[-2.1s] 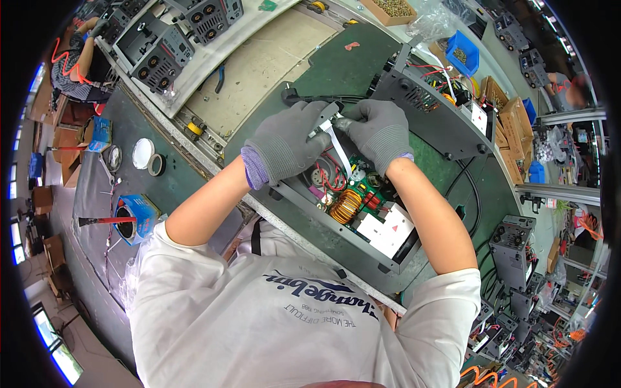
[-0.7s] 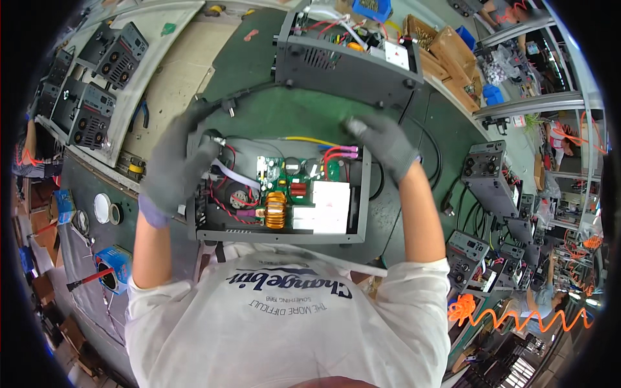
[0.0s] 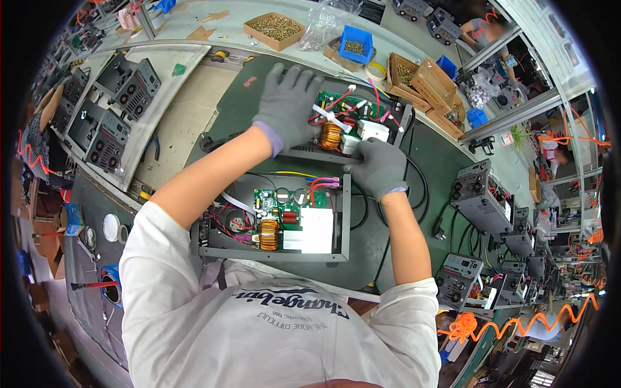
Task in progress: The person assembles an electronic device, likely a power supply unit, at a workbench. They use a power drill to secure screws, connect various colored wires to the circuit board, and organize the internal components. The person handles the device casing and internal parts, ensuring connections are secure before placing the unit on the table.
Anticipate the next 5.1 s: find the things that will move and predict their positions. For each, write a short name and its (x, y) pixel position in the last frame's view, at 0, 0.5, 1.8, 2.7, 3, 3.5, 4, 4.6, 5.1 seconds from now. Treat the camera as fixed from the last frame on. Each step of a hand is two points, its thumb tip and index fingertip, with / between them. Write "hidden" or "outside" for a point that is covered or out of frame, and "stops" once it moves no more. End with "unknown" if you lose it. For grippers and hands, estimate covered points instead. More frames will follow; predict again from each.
open gray power supply chassis: (344, 121) (331, 119) (337, 123) (334, 122) (335, 121) (334, 124) (337, 122) (338, 118) (339, 124)
white ribbon cable: (330, 117) (264, 63) (236, 80) (239, 76) (242, 76) (243, 76) (247, 80) stops
thin red wire with white plug: (338, 100) (290, 99) (288, 102) (288, 107) (289, 106) (289, 110) (293, 103) (287, 108) (280, 108)
left hand: (315, 106)/(317, 86) (287, 63)/(289, 66) (278, 70)/(285, 73) (281, 70)/(286, 77) (283, 65)/(288, 77) (287, 69)/(293, 77) (289, 74)/(294, 74) (282, 64)/(299, 70) (276, 66)/(293, 73)
right hand: (352, 167)/(360, 160) (344, 129)/(351, 127) (307, 110)/(305, 109) (302, 114)/(303, 113) (304, 113)/(307, 114) (302, 117)/(304, 115) (297, 97)/(299, 96) (294, 107)/(296, 99) (300, 120)/(301, 114)

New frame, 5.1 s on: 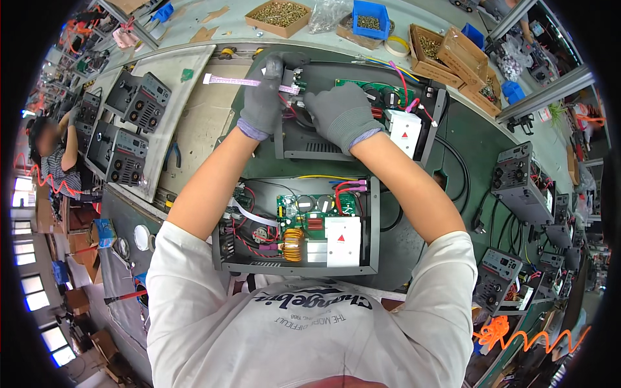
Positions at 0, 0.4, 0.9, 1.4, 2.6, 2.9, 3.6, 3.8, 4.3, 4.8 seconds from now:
white ribbon cable: (243, 82) (242, 81) (245, 78) (245, 75) (244, 82) (245, 81) (256, 73) (255, 72) (294, 61) (368, 107)
thin red wire with white plug: (289, 105) (287, 106) (290, 107) (290, 104) (310, 103) (307, 105) (314, 104) (314, 104) (314, 104) hidden
left hand: (275, 60)/(298, 62) (276, 59)/(295, 67) (283, 61)/(293, 60) (282, 62)/(298, 65) (262, 56)/(299, 62) (267, 57)/(299, 56) (283, 54)/(299, 45) (283, 54)/(300, 50) (305, 52)/(306, 53) (378, 109)/(379, 92)
right hand: (316, 113)/(317, 106) (314, 111)/(315, 108) (309, 106)/(314, 103) (307, 101)/(311, 100) (315, 78)/(318, 69) (309, 78)/(308, 70) (308, 72)/(311, 64) (405, 34)/(422, 32) (430, 100)/(426, 78) (430, 122)/(431, 113)

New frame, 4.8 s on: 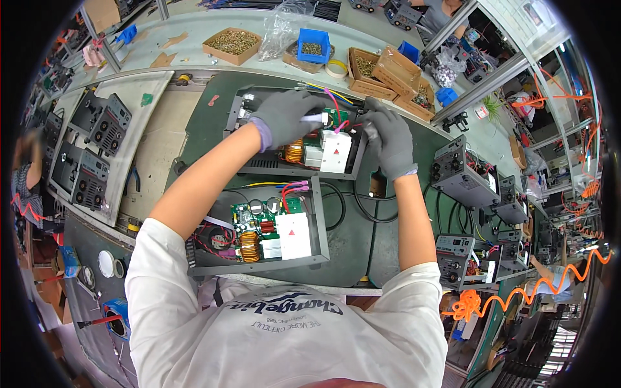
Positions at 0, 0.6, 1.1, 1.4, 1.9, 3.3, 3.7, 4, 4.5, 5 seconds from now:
white ribbon cable: (306, 118) (240, 114) stops
yellow wire: (333, 91) (333, 91) (333, 91) (333, 91) (333, 91) (316, 90) (320, 82) (326, 85) (338, 92) (345, 101)
blue wire: hidden hidden hidden (326, 96) (326, 96) hidden (333, 84) (353, 83) (381, 111) (368, 137)
red wire with pink terminal: (335, 103) (324, 112) (331, 120) (324, 115) (324, 115) (324, 115) (324, 115) (324, 115) (324, 115) hidden
left hand: (316, 122)/(316, 108) (302, 97)/(299, 94) (325, 108)/(320, 105) (299, 84)/(300, 77) (295, 102)/(294, 95) (297, 103)/(297, 98) (296, 93)/(299, 78) (316, 91)/(312, 79) (337, 91)/(344, 82) (348, 108)/(348, 102)
right hand: (362, 128)/(362, 120) (331, 108)/(340, 104) (333, 116)/(338, 107) (340, 113)/(339, 109) (347, 123)/(351, 123) (342, 113)/(345, 108) (343, 99)/(348, 94) (351, 94)/(355, 93) (369, 111)/(369, 109) (356, 133)/(358, 127)

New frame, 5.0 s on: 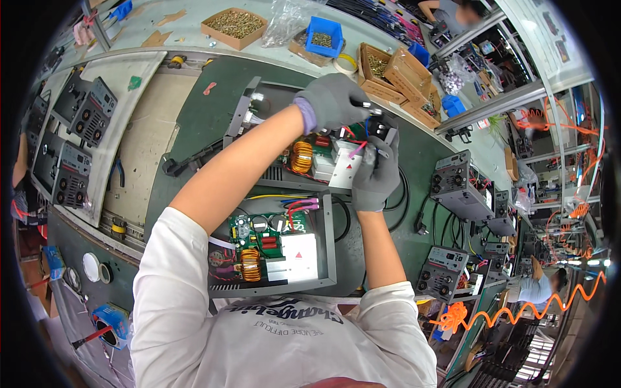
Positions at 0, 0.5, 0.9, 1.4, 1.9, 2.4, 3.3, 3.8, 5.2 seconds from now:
yellow wire: (369, 113) hidden hidden hidden hidden hidden hidden hidden (336, 97)
blue wire: (385, 153) (380, 150) (380, 153) (381, 154) (381, 156) (386, 143) (372, 124) hidden (353, 108)
red wire with pink terminal: (357, 149) (357, 149) (357, 149) (357, 149) (357, 149) (357, 149) (357, 149) (357, 149) (369, 153)
left hand: (365, 116)/(364, 107) (360, 116)/(358, 113) (367, 121)/(367, 118) (361, 120)/(360, 114) (366, 125)/(366, 120) (376, 143)/(382, 136) (362, 127)/(360, 120) (365, 134)/(364, 126) (339, 144)/(364, 142)
right hand: (371, 145)/(373, 138) (370, 143)/(372, 137) (371, 145)/(372, 138) (369, 145)/(373, 138) (370, 146)/(373, 140) (368, 147)/(375, 141) (379, 148)/(390, 143) (375, 155)/(380, 150) (364, 146)/(366, 132)

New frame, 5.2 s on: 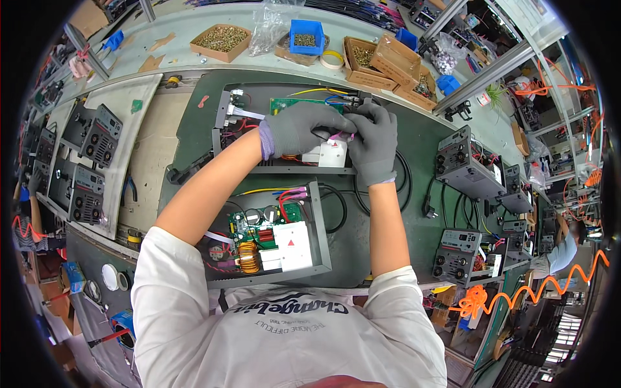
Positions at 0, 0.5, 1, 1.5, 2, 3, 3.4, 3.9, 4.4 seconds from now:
red wire with pink terminal: (351, 136) (366, 139) (368, 141) (367, 147) (366, 149) (366, 154) stops
left hand: (326, 134)/(350, 129) (333, 138)/(352, 133) (336, 122)/(348, 119) (344, 101)/(338, 90) (332, 109)/(341, 102) (331, 113)/(342, 105) (329, 108)/(341, 100) (331, 110)/(343, 105) (332, 114)/(347, 105)
right hand: (353, 133)/(351, 119) (353, 134)/(356, 127) (350, 133)/(357, 127) (349, 137)/(356, 134) (348, 137)/(356, 136) (349, 142)/(354, 140) stops

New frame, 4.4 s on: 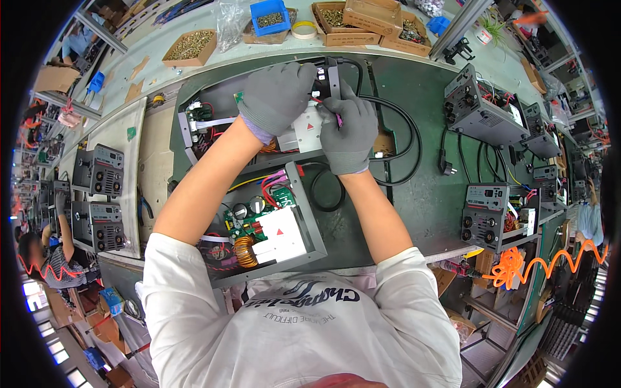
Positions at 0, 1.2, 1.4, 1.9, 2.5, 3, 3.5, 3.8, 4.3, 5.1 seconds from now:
open gray power supply chassis: (262, 113) (260, 112) (260, 112) (263, 116) (263, 117) (263, 117) (266, 115) (265, 115) (263, 114) (260, 90)
red wire with pink terminal: (339, 119) (332, 117) (339, 116) (338, 127) (327, 103) (321, 97) (321, 81) (317, 79) (325, 77) hidden
green work pallet: (441, 153) (441, 153) (441, 153) (441, 153) (441, 153) (441, 153) (441, 153) (441, 153) (441, 153) (455, 166)
left hand: (298, 85)/(311, 71) (303, 72)/(309, 62) (302, 82)/(300, 67) (310, 81)/(311, 72) (317, 110)/(323, 97) (322, 101)/(322, 84) (306, 85)/(310, 77) (303, 83)/(309, 74) (313, 86)/(318, 74) (277, 54)/(285, 49)
right hand: (328, 112)/(329, 106) (325, 106)/(325, 101) (328, 110)/(337, 99) (328, 118)/(334, 115) (335, 101)/(336, 101) (336, 94)/(337, 86) (334, 92)/(346, 58) (331, 94)/(342, 60) (327, 99)/(340, 63) (393, 211)/(413, 192)

